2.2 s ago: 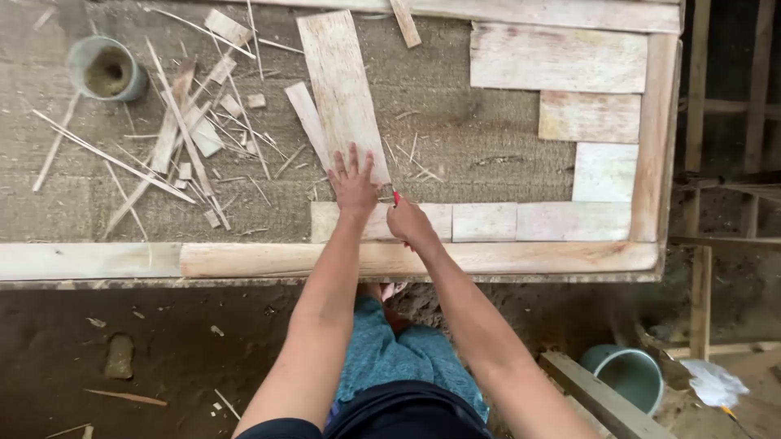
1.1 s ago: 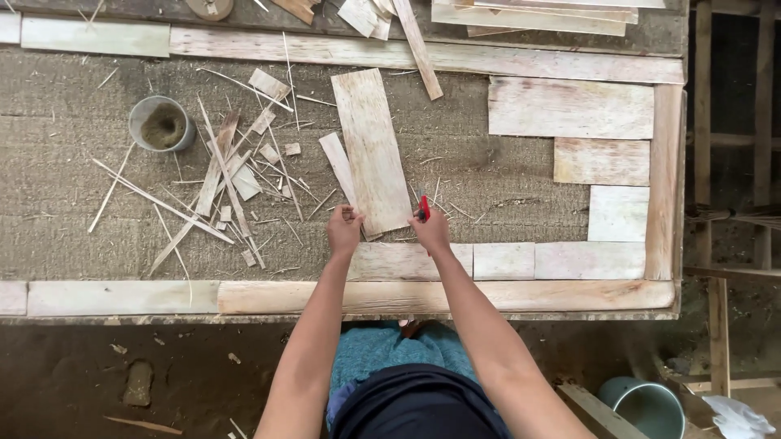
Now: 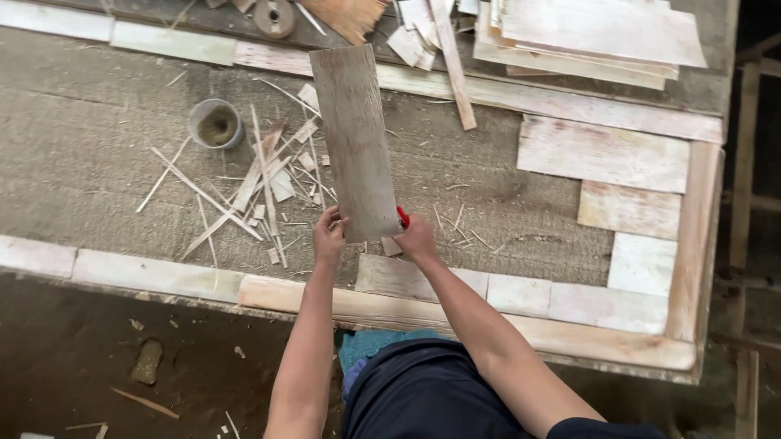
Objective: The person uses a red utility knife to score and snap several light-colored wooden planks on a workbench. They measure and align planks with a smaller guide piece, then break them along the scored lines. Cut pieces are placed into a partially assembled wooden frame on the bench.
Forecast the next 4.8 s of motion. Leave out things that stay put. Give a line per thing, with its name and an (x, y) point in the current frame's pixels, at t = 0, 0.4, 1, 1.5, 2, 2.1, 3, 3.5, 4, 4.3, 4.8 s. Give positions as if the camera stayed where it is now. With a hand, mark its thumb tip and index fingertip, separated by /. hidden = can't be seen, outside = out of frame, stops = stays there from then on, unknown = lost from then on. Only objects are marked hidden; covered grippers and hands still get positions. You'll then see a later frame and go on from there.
red utility knife: (403, 217) (395, 213) (507, 233) (388, 209) (439, 213) (416, 210) (499, 236) (597, 260) (615, 257) (569, 267) (509, 244)
wide pale wooden plank: (355, 144) (296, 137) (377, 138) (309, 117) (325, 115) (332, 113) (411, 154) (509, 204) (518, 207) (487, 202) (455, 199)
narrow wooden guide strip: (390, 245) (380, 183) (507, 191) (379, 169) (449, 174) (408, 168) (381, 198) stops
left hand: (348, 218)/(343, 206) (308, 215)/(303, 202) (358, 211)/(357, 198) (318, 202)/(314, 187) (333, 197)/(327, 183) (337, 196)/(333, 184) (449, 220)/(436, 203) (444, 219)/(430, 208) (415, 218)/(411, 189) (495, 210)/(482, 193) (439, 203)/(430, 196)
right hand: (391, 234)/(400, 227) (383, 231)/(393, 218) (504, 239)/(509, 230) (379, 219)/(384, 213) (432, 219)/(436, 212) (405, 220)/(409, 212) (478, 224)/(481, 223) (577, 247)/(582, 247) (599, 245)/(601, 236) (552, 265)/(552, 262) (489, 247)/(491, 243)

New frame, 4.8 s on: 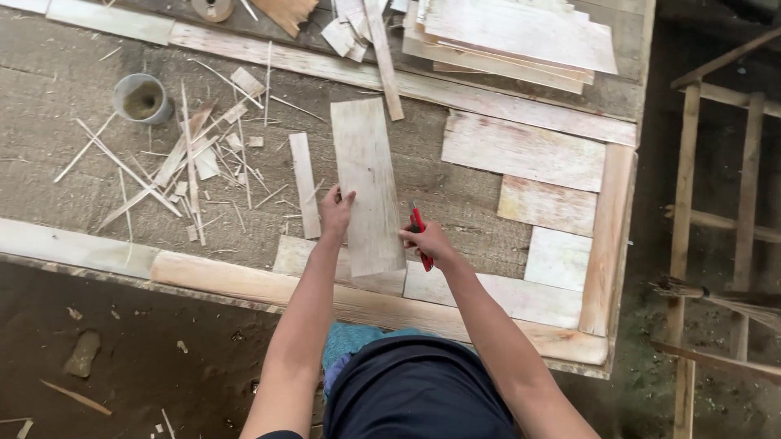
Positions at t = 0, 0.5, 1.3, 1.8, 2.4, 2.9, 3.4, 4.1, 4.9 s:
red utility knife: (419, 232) (397, 214) (368, 128) (364, 131) (367, 158) (371, 187) (379, 166) (370, 163) (378, 208)
wide pale wooden plank: (367, 185) (348, 177) (342, 171) stops
left hand: (356, 190)/(350, 183) (332, 189)/(323, 177) (367, 203)/(363, 164) (366, 201)/(362, 163) (365, 199)/(363, 166) (365, 201)/(362, 162) (368, 205)/(363, 173) stops
right hand: (397, 233)/(403, 230) (379, 216)/(383, 214) (357, 140)/(371, 139) (353, 143)/(367, 143) (357, 170)/(371, 171) (362, 199)/(373, 200) (369, 172)/(378, 177) (360, 174)/(371, 178) (372, 216)/(382, 219)

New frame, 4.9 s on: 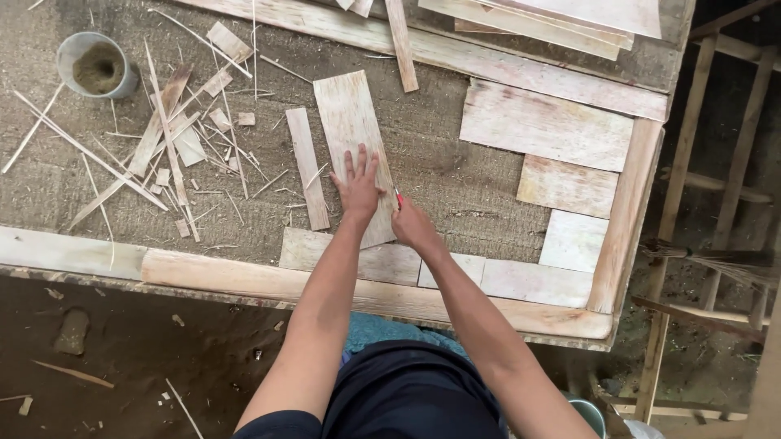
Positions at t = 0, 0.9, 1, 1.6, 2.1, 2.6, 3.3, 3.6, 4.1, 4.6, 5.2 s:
red utility knife: (399, 200) (404, 186) (399, 183) (400, 208) (405, 228) (410, 206) (399, 207) (404, 224) (406, 227) (407, 231) (411, 247)
left hand: (384, 193)/(376, 154) (389, 214)/(384, 176) (389, 213)/(383, 175) (386, 212)/(381, 175) (386, 209)/(380, 175) (389, 222)/(388, 190) (383, 223)/(387, 191) (388, 224)/(387, 191) stops
right hand: (394, 211)/(402, 211) (397, 195)/(403, 199) (394, 192)/(400, 193) (393, 218)/(399, 214) (400, 241)/(407, 239) (404, 216)/(409, 217) (387, 222)/(398, 218) (394, 238)/(402, 235) (401, 240)/(410, 237) (403, 244)/(410, 239) (407, 260)/(414, 255)

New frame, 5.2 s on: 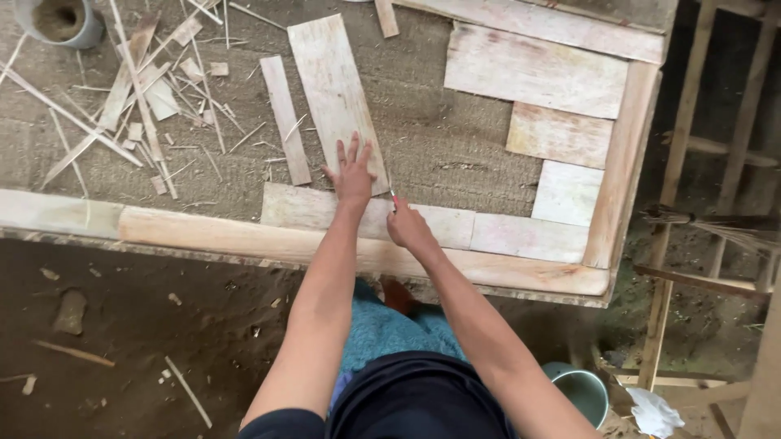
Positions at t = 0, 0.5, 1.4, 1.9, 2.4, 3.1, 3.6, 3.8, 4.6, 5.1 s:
red utility knife: (395, 201) (420, 215) (345, 152) (416, 139) (504, 186) (521, 146) (521, 151) stops
wide pale wooden plank: (338, 107) (340, 109) (298, 66) (334, 124) (412, 146) (428, 122) (425, 117) stops
left hand: (374, 178)/(370, 143) (347, 165)/(327, 138) (273, 128)/(271, 113) (288, 152)/(317, 157) (315, 134)/(318, 135) (363, 146)/(340, 110) (365, 143)/(341, 103) (365, 141)/(342, 104) (365, 137)/(346, 102) (364, 134)/(344, 99)
right hand: (391, 213)/(400, 211) (409, 223)/(412, 231) (328, 163)/(331, 161) (410, 112)/(411, 113) (494, 166)/(509, 168) (499, 154)/(506, 150) (503, 156)/(506, 156) (496, 160)/(499, 160) (502, 159)/(503, 157) (504, 161)/(504, 157)

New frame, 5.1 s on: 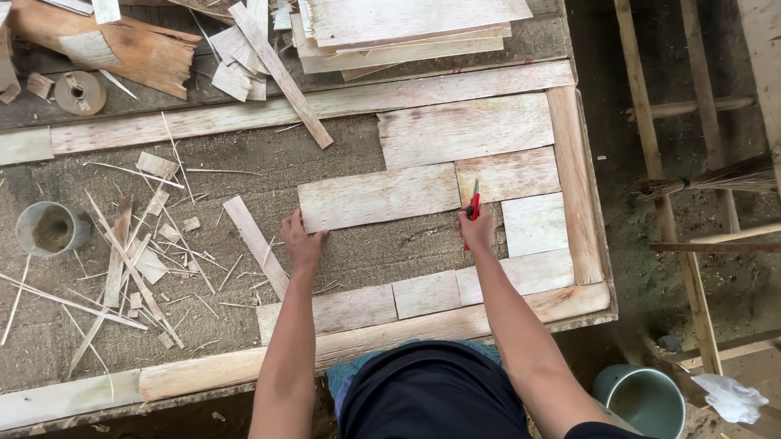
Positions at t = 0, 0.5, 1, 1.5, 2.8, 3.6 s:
red utility knife: (473, 205) (472, 204) (473, 205) (473, 206) (459, 239) (397, 291)
narrow wooden guide strip: (256, 246) (256, 246) (256, 246) (256, 246) (214, 238) (373, 341)
left hand: (328, 233)/(300, 210) (328, 234)/(303, 211) (329, 233)/(302, 210) (328, 233)/(302, 212) (252, 266)/(235, 264) (372, 396)/(364, 380)
right hand: (460, 216)/(460, 211) (459, 216)/(460, 211) (458, 216)/(460, 212) (459, 217)/(460, 212) (443, 240)/(445, 241) (376, 291)/(381, 288)

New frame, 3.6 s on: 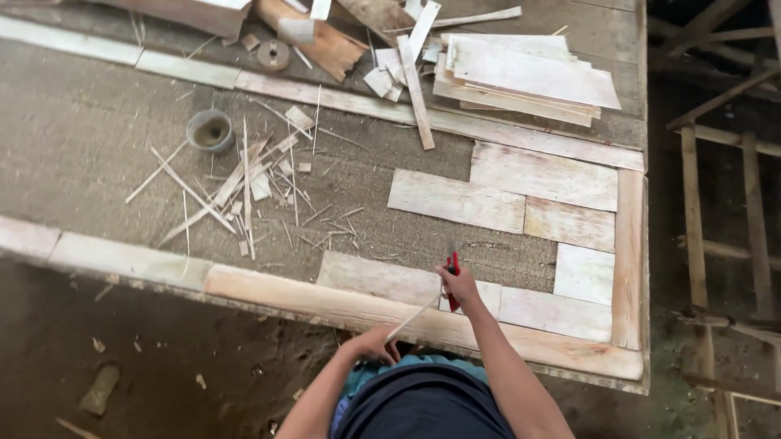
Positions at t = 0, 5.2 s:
red utility knife: (453, 276) (518, 157)
narrow wooden guide strip: (412, 318) (387, 228)
wide whitish plank with ragged end: (535, 73) (512, 112)
left hand: (396, 367)/(393, 349) (368, 222)/(374, 247)
right hand: (436, 268)/(439, 269) (512, 141)/(516, 147)

